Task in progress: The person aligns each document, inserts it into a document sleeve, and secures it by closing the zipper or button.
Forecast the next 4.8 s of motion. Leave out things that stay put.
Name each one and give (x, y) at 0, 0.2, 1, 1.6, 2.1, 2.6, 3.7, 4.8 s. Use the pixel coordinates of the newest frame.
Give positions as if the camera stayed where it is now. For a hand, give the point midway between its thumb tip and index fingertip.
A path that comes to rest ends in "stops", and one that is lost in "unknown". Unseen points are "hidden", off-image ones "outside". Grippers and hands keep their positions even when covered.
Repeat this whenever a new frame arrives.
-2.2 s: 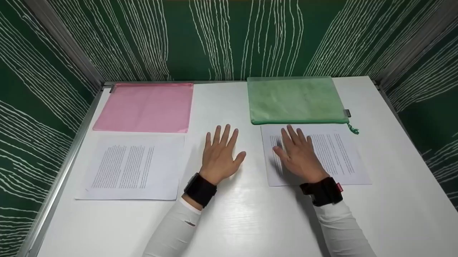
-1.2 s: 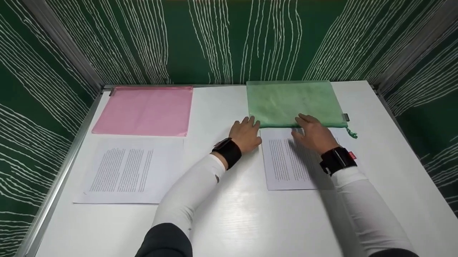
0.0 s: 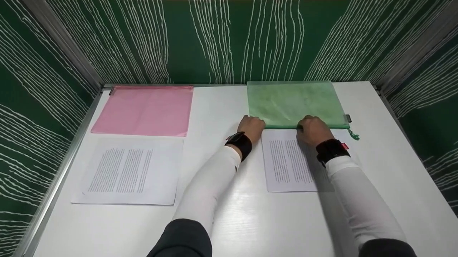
green mesh zipper document sleeve: (295, 105) (295, 105) (286, 102) (271, 103) (248, 112) (236, 126) (228, 142) (241, 135)
left hand: (267, 128) (266, 127) (257, 112) (229, 106) (206, 110) (209, 121) (258, 152) (227, 156)
right hand: (309, 130) (310, 129) (327, 120) (334, 110) (315, 113) (291, 133) (259, 162) (266, 158)

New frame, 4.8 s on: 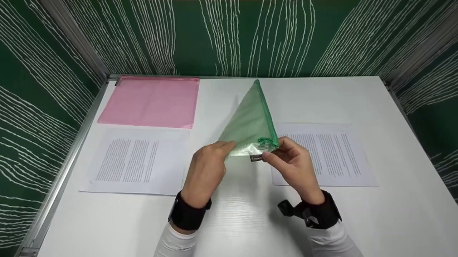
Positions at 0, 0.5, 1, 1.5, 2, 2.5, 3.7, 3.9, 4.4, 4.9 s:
green mesh zipper document sleeve: (250, 127) (227, 139) (225, 145) (218, 137) (217, 142) (226, 146) (226, 148) stops
left hand: (235, 148) (227, 137) (237, 138) (253, 148) (273, 163) (271, 162) stops
right hand: (274, 151) (278, 149) (272, 147) (271, 155) (266, 164) (269, 162) (269, 167) (267, 166) (273, 169) (274, 169)

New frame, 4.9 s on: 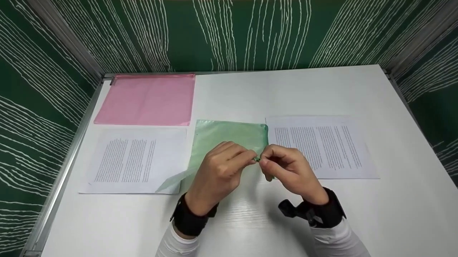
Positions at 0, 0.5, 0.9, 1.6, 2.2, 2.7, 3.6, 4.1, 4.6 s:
left hand: (266, 159) (262, 158) (259, 154) (256, 147) (253, 147) (250, 145) (245, 144) (242, 142) (239, 142)
right hand: (272, 164) (270, 163) (270, 163) (268, 160) (268, 160) (269, 158) (269, 156) stops

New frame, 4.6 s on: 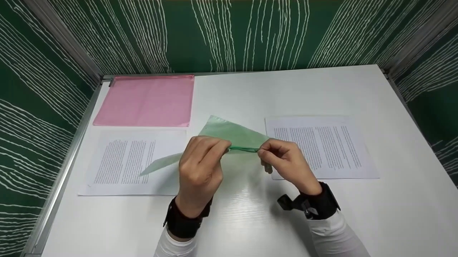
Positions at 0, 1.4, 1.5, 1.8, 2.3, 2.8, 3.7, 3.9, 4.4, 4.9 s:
green mesh zipper document sleeve: (219, 143) (216, 143) (216, 143) (215, 142) (214, 143) (213, 143) stops
left hand: (239, 143) (229, 142) (228, 141) (226, 141) (223, 140) (222, 142) (219, 141) (219, 141) (218, 143) (213, 141)
right hand: (269, 155) (270, 154) (270, 154) (270, 154) (271, 153) (272, 153) (275, 150) stops

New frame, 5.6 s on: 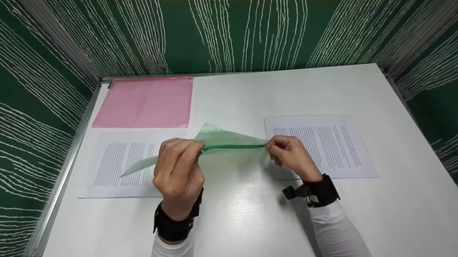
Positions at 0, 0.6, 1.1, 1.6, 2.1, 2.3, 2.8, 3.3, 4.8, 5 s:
left hand: (210, 142) (207, 143) (207, 144) (206, 144) (204, 144) (202, 143) (203, 144) (197, 145) (216, 146) (217, 145)

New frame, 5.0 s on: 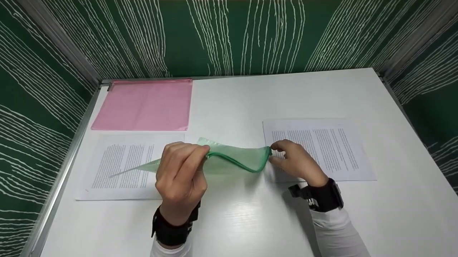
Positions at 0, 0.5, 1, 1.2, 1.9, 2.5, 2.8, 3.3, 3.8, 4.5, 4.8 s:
green mesh zipper document sleeve: (205, 156) (208, 158) (217, 160) (225, 160) (255, 140) (259, 135) (247, 132) (239, 132) (238, 130) (232, 143) (234, 141)
left hand: (217, 148) (225, 149) (240, 153) (239, 147) (210, 132) (219, 138) (212, 131) (207, 125) (212, 147) (209, 149) (214, 150)
right hand: (279, 152) (272, 159) (260, 172) (265, 163) (306, 136) (312, 128) (299, 137) (290, 149) (280, 138) (273, 143) (274, 140)

